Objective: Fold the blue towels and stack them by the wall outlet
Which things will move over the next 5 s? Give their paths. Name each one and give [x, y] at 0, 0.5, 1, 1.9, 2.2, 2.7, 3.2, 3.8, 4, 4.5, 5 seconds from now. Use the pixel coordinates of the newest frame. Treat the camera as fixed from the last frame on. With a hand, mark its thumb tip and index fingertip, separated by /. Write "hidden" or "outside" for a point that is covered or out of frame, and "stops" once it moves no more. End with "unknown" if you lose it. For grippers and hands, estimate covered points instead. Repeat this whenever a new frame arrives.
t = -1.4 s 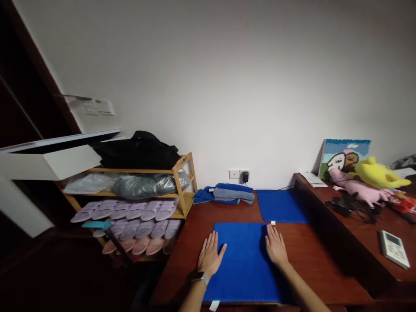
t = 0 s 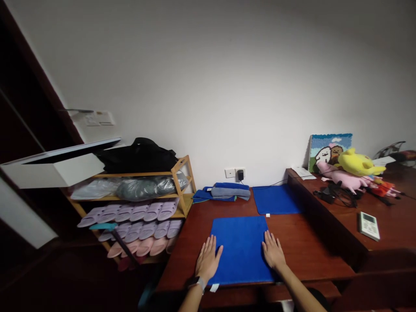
right hand: [264, 243]/[267, 233] [265, 256]/[269, 243] [266, 259]/[267, 245] [261, 243]/[264, 232] [262, 243]/[265, 232] [262, 244]/[265, 233] [261, 238]/[264, 229] [258, 224]/[261, 216] stops

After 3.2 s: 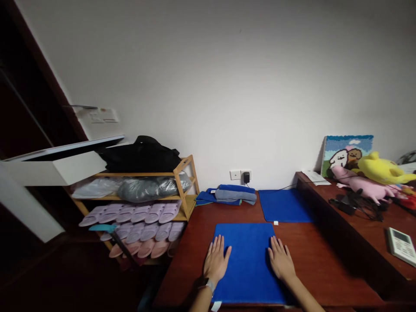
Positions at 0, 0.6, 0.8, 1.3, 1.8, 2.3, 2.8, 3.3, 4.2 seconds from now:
left hand: [230, 248]/[224, 235] [231, 248]/[223, 235] [250, 242]/[245, 227] [245, 230]/[240, 221] [246, 235]/[243, 222] [232, 250]/[227, 236] [221, 251]/[219, 238] [208, 249]/[205, 237] [219, 262]/[212, 247]
right hand: [268, 248]/[271, 237] [265, 231]/[268, 223] [266, 231]/[268, 222] [265, 231]/[268, 223] [266, 232]/[269, 223] [266, 233]/[269, 224] [271, 242]/[273, 230] [269, 260]/[273, 246] [271, 260]/[273, 246]

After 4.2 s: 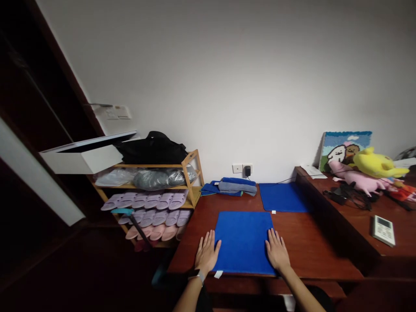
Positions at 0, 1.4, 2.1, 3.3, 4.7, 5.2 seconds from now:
left hand: [221, 243]/[216, 231] [219, 255]/[215, 240] [266, 246]/[264, 231] [223, 236]/[219, 224] [235, 214]/[230, 205] [250, 222]/[247, 214]
right hand: [267, 242]/[270, 232] [269, 250]/[272, 239] [268, 242]/[270, 232] [262, 221]/[265, 214] stops

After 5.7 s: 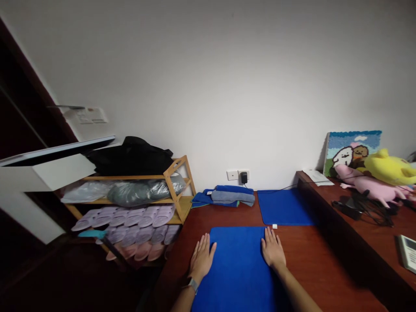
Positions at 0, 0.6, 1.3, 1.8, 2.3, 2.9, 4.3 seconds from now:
left hand: [216, 245]/[210, 234] [241, 239]/[237, 228] [259, 258]/[260, 240] [218, 267]/[215, 250] [220, 266]/[216, 249] [251, 273]/[247, 254] [240, 279]/[238, 257]
right hand: [262, 239]/[266, 229] [263, 239]/[266, 229] [263, 240]/[266, 230] [263, 239]/[267, 229] [266, 269]/[271, 253] [267, 269]/[271, 253] [271, 290]/[275, 270]

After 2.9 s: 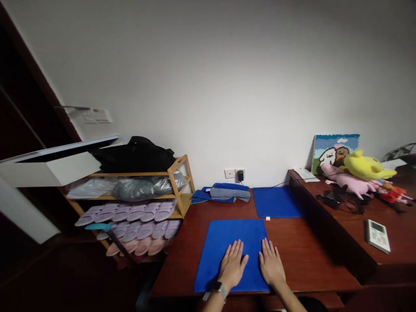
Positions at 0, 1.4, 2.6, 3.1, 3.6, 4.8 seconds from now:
left hand: [246, 256]/[243, 242] [237, 261]/[235, 244] [257, 245]/[255, 231] [220, 242]/[215, 231] [220, 243]/[215, 231] [222, 226]/[217, 219]
right hand: [260, 252]/[263, 240] [263, 270]/[267, 254] [259, 243]/[262, 232] [258, 242]/[263, 232] [255, 226]/[259, 219] [256, 226]/[259, 219]

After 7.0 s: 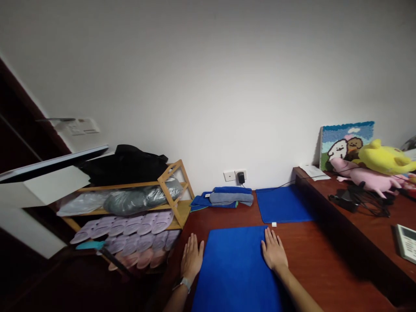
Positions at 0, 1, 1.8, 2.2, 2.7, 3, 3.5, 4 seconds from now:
left hand: [204, 242]/[198, 234] [224, 239]/[218, 229] [228, 239]/[222, 227] [260, 239]/[258, 227] [217, 239]/[213, 229] [217, 239]/[213, 229] [223, 239]/[221, 227] [219, 263]/[215, 247]

